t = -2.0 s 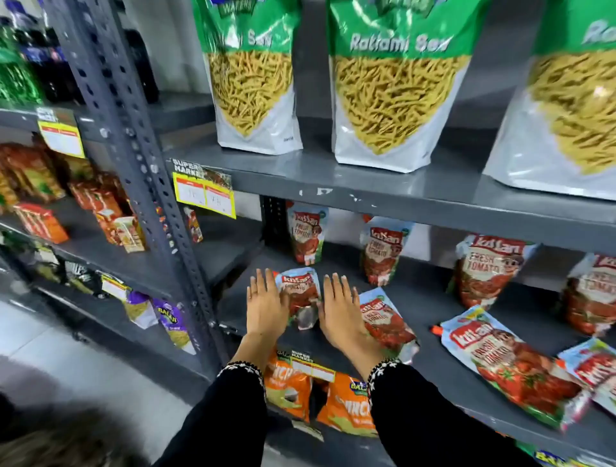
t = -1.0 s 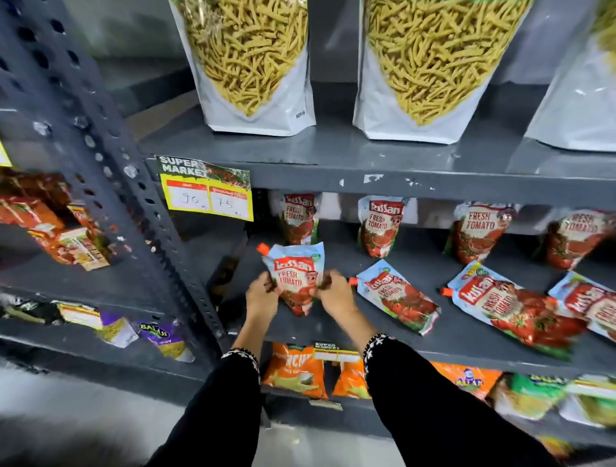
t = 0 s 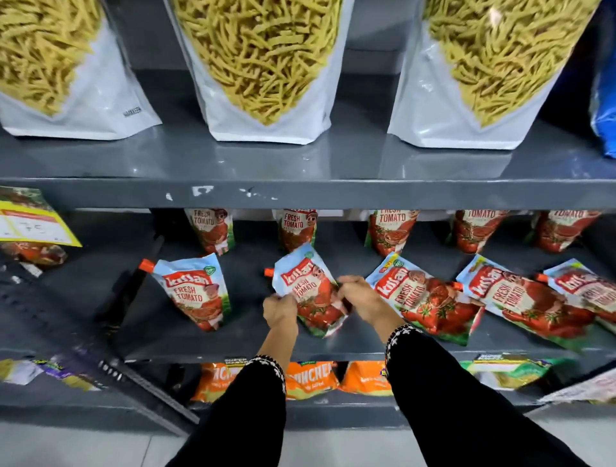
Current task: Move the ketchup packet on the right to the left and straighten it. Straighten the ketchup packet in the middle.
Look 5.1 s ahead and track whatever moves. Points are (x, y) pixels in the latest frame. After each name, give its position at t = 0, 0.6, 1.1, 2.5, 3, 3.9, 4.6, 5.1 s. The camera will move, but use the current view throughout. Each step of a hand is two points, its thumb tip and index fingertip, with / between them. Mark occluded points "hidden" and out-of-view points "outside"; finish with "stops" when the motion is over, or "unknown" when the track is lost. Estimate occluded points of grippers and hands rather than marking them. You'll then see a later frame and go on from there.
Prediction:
small Kissan ketchup pouch: (311, 290) (323, 281) (313, 288) stops
large Kissan ketchup pouch: (424, 299) (424, 299) (411, 298) (447, 283) stops
large Kissan ketchup pouch: (522, 300) (522, 300) (522, 300) (525, 301) (540, 285) (537, 267) stops
large Kissan ketchup pouch: (587, 291) (587, 291) (587, 291) (587, 291) (587, 291) (582, 305) (611, 264) (606, 271)
left hand: (290, 298)/(289, 299) (309, 291)/(298, 296) (391, 297)/(377, 306) (487, 297)/(477, 306) (502, 274)/(493, 275) (582, 295)/(568, 301) (606, 267)/(607, 262) outside/(606, 273)
right hand: (342, 302)/(335, 300) (366, 304)/(361, 285) (447, 283)/(446, 281) (547, 293)/(545, 285) (559, 296)/(554, 290) outside outside outside

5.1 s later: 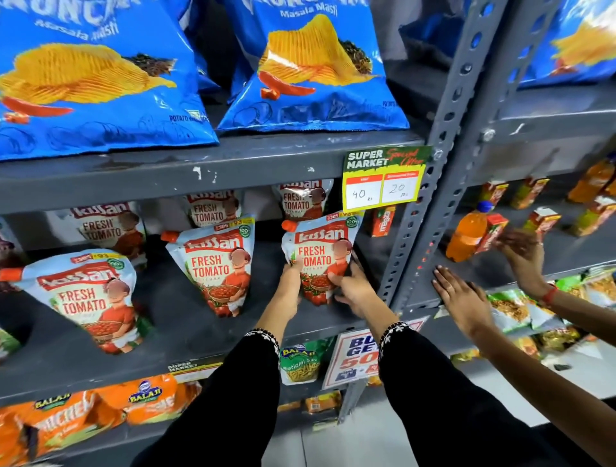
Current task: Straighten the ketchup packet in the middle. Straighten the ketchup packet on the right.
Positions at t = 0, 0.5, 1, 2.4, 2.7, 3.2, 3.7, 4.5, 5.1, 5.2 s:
large Kissan ketchup pouch: (216, 266) (216, 266) (220, 263) (221, 269) (222, 268) (223, 266) (229, 270) stops
large Kissan ketchup pouch: (321, 256) (326, 255) (335, 252) (345, 257) stops
left hand: (302, 260)/(304, 260) (306, 259)/(311, 265) (230, 290)/(239, 300) (196, 279)/(202, 281) (195, 277)/(203, 280) (183, 289)/(184, 298) (93, 324)/(99, 337) (87, 306)/(95, 301) (78, 314)/(77, 314) (66, 319)/(68, 321)
right hand: (428, 285)/(391, 279) (327, 272)/(336, 263) (382, 287)/(385, 281) (227, 290)/(236, 281) (228, 295)/(238, 282) (224, 304)/(242, 298) (133, 326)/(161, 314) (112, 315)/(130, 300) (110, 327)/(143, 308) (117, 325)/(150, 314)

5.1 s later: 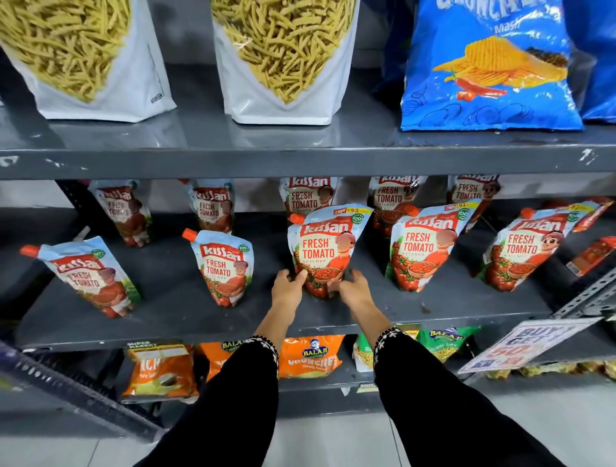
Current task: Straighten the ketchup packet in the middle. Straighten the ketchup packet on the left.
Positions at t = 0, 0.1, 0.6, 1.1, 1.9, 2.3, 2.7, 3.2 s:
small Kissan ketchup pouch: (91, 277) (91, 277) (91, 277) (91, 277) (91, 277) (91, 277) (110, 272) (117, 275)
small Kissan ketchup pouch: (223, 267) (223, 267) (224, 267) (226, 265) (205, 264) stops
left hand: (304, 270)/(288, 271) (296, 273)/(281, 276) (205, 284)/(206, 301) (211, 267)/(208, 261) (183, 266)/(186, 265) (180, 266)/(180, 264) (126, 294)/(119, 306) (85, 292)/(85, 284)
right hand: (328, 285)/(342, 273) (332, 285)/(347, 280) (251, 292)/(272, 289) (233, 277)/(244, 269) (215, 274)/(227, 269) (211, 280)/(233, 279) (178, 301)/(195, 300) (112, 293)/(128, 285)

